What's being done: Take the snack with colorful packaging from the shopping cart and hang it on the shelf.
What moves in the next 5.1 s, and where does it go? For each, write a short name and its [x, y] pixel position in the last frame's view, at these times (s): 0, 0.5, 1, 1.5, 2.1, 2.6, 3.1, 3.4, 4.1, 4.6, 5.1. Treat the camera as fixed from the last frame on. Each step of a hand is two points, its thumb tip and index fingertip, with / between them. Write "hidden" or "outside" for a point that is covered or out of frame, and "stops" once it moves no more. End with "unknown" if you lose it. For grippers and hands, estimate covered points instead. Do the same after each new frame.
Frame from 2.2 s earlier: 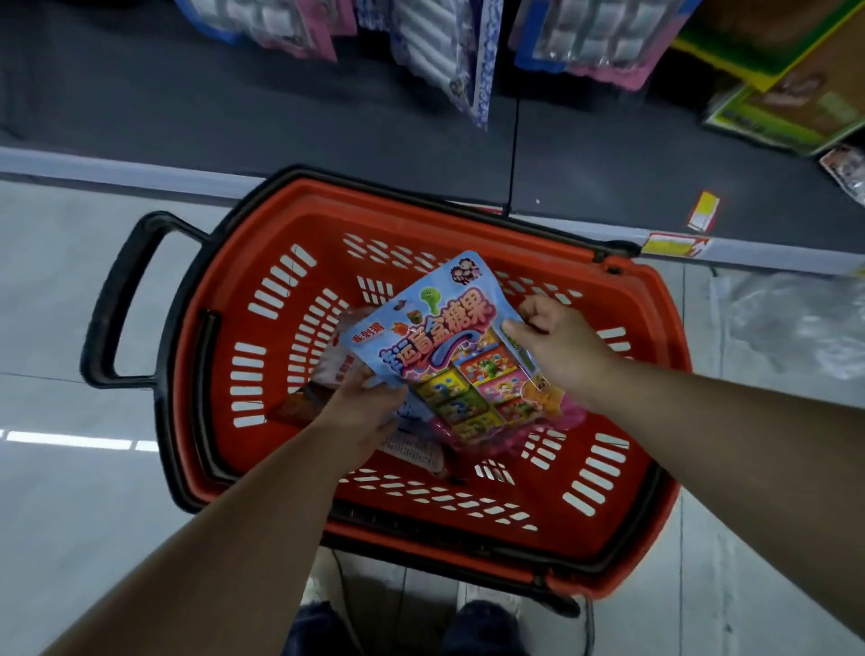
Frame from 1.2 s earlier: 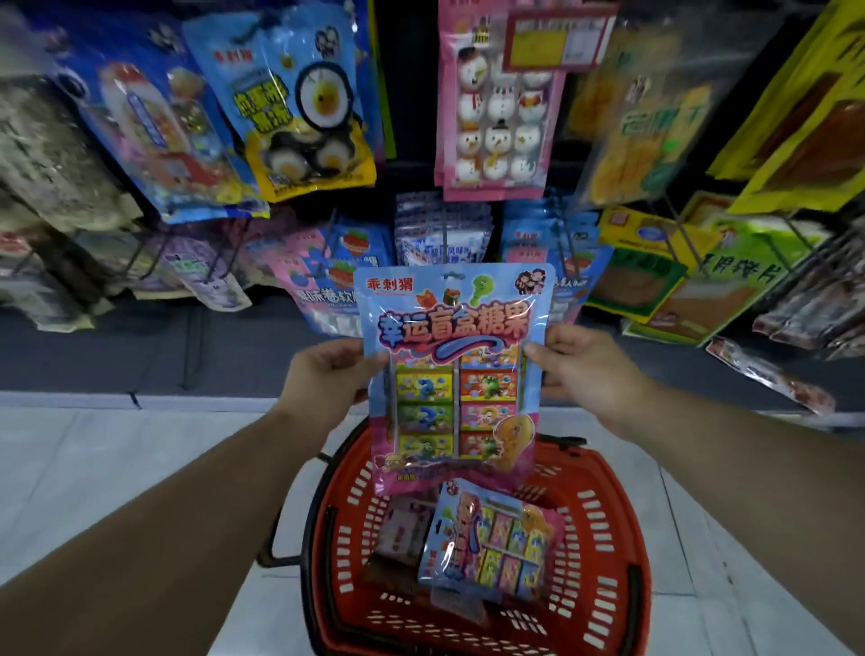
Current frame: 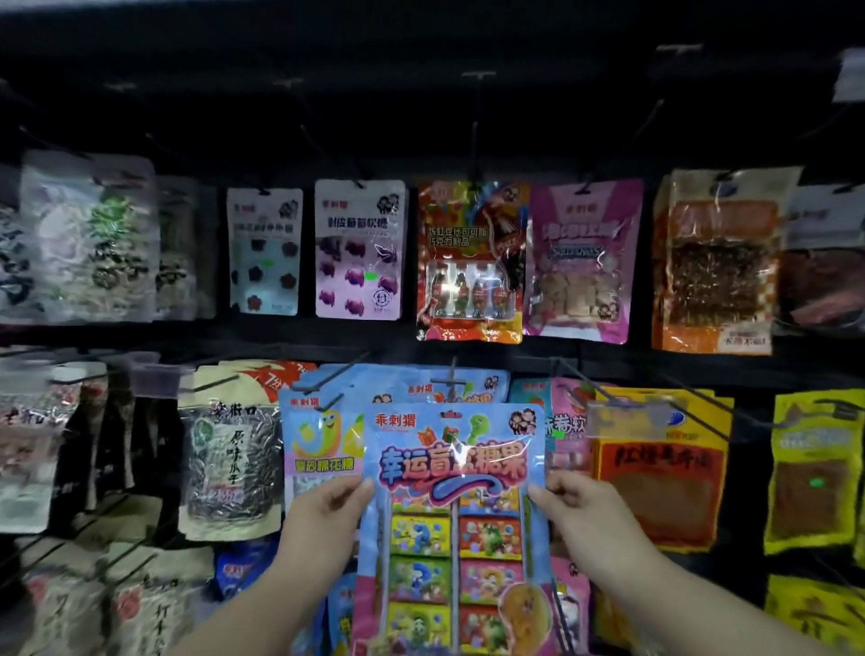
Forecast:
blue and pink candy bag: [456, 530] [451, 513] [453, 519] [451, 476] [444, 441] stops
left hand: [368, 479]/[368, 472] [381, 448]/[384, 464] [387, 446]/[397, 462] [397, 429]/[394, 455] [407, 567]/[379, 572] outside outside outside outside outside outside
right hand: [526, 486]/[546, 521] [511, 456]/[525, 485] [512, 461]/[522, 487] [510, 434]/[521, 452] [498, 579]/[501, 558] outside outside outside outside outside outside

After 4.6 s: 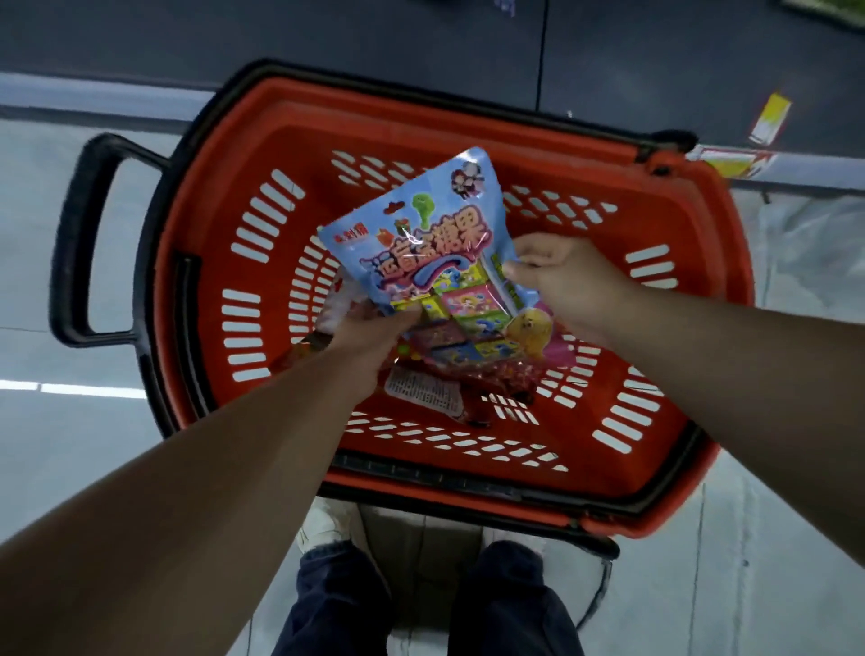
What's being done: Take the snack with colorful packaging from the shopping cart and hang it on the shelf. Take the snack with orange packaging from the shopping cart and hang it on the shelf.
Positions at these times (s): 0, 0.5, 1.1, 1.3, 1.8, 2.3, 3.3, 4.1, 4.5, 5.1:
blue and pink candy bag: [443, 273] [504, 200] hidden hidden hidden hidden hidden hidden hidden hidden
orange chocolate candy bag: hidden hidden hidden hidden hidden hidden hidden [457, 307] [459, 316] [475, 290]
left hand: [419, 303]/[408, 298] [380, 214]/[374, 249] unknown
right hand: [499, 264]/[497, 244] [616, 183]/[607, 196] unknown

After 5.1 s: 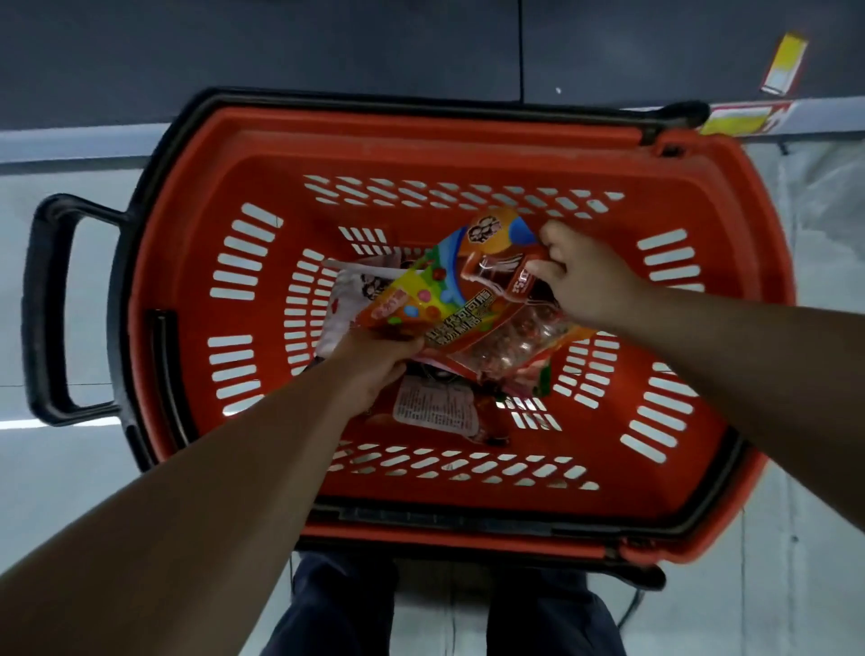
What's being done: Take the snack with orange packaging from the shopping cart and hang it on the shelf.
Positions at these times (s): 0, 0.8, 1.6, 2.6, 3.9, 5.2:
orange chocolate candy bag: [476, 300] [505, 258] hidden hidden hidden hidden
left hand: [428, 339]/[412, 315] [410, 220]/[407, 249] unknown
right hand: [526, 262]/[521, 248] [591, 232]/[588, 230] unknown

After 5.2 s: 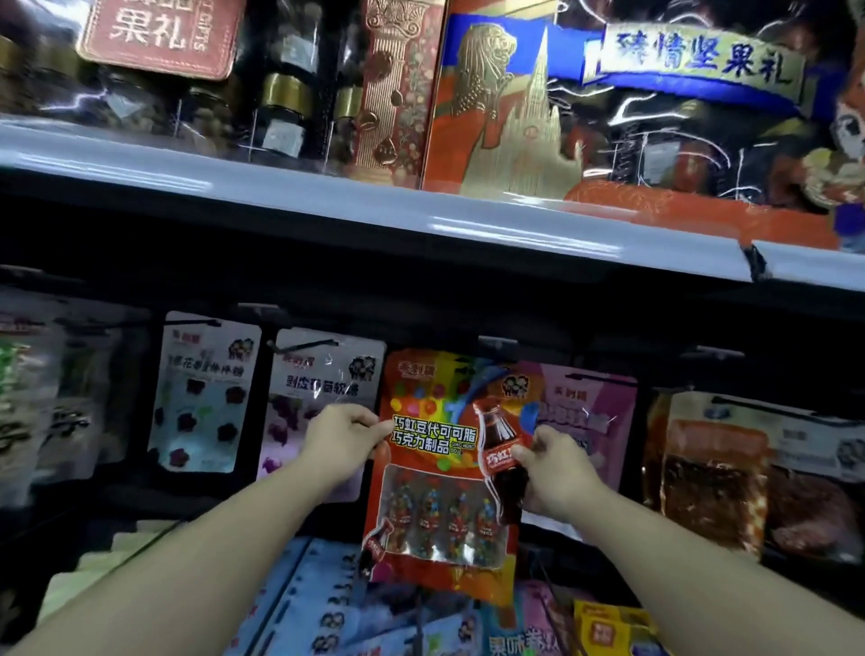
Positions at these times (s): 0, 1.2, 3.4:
orange chocolate candy bag: [450, 473] [448, 361] [448, 361]
left hand: [393, 419]/[385, 437] outside unknown
right hand: [514, 446]/[524, 462] outside unknown

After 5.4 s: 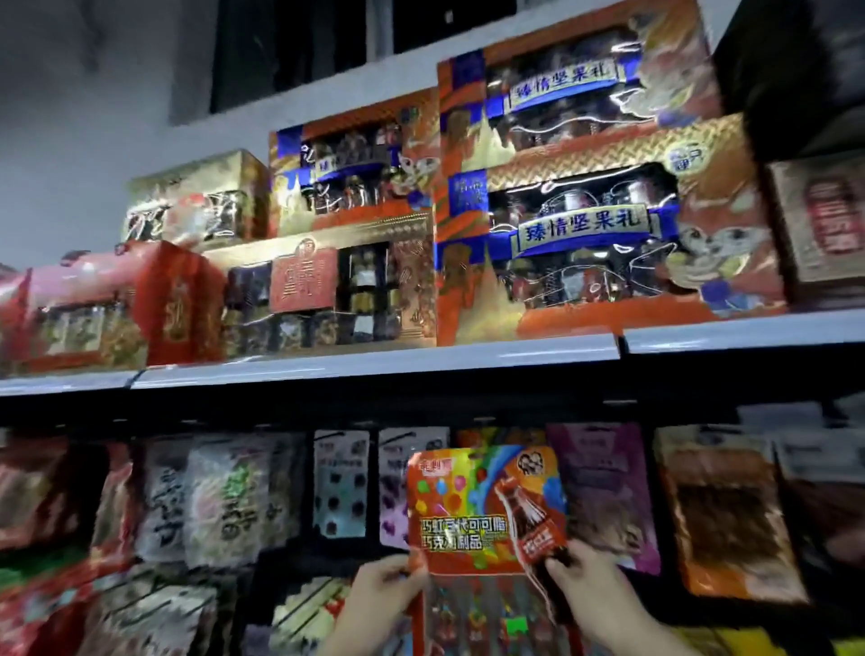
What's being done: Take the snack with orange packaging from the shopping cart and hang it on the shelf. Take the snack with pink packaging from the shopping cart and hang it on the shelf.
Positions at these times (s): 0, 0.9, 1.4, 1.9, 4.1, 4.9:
orange chocolate candy bag with green sticker: [489, 555] [498, 527] [503, 520] [498, 519] hidden hidden
left hand: [430, 575]/[434, 584] [445, 514]/[449, 529] [458, 511]/[461, 525] [448, 499]/[436, 482] unknown
right hand: [540, 572]/[535, 570] [546, 519]/[538, 529] [546, 512]/[542, 518] [544, 513]/[558, 507] unknown

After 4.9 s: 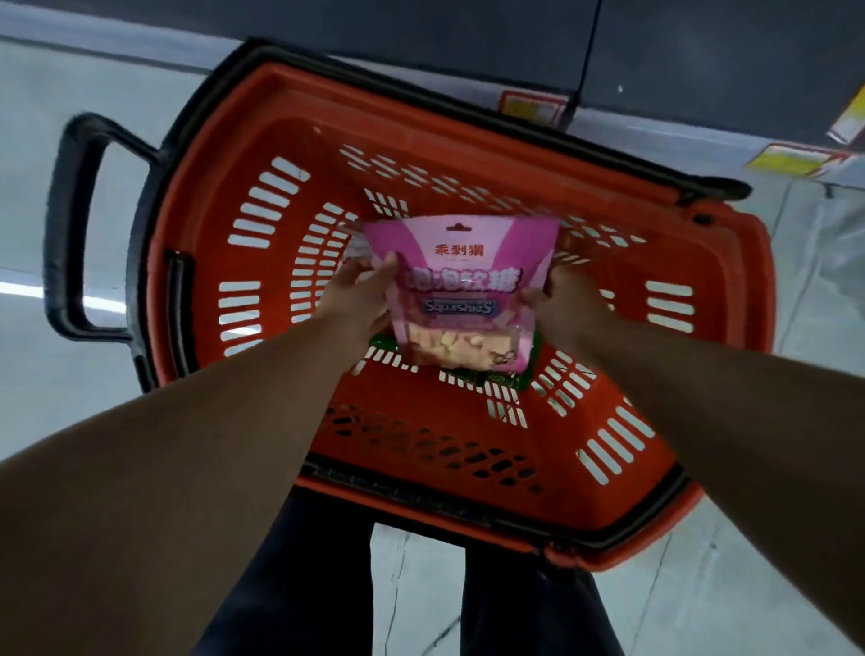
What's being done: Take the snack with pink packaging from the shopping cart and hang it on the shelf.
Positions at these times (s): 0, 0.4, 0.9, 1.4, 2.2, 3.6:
pink Squashies candy bag: [462, 291] [475, 293] outside hidden hidden hidden
left hand: [399, 259]/[395, 265] [415, 274]/[409, 268] outside unknown
right hand: [522, 286]/[517, 284] [537, 297]/[534, 308] outside unknown

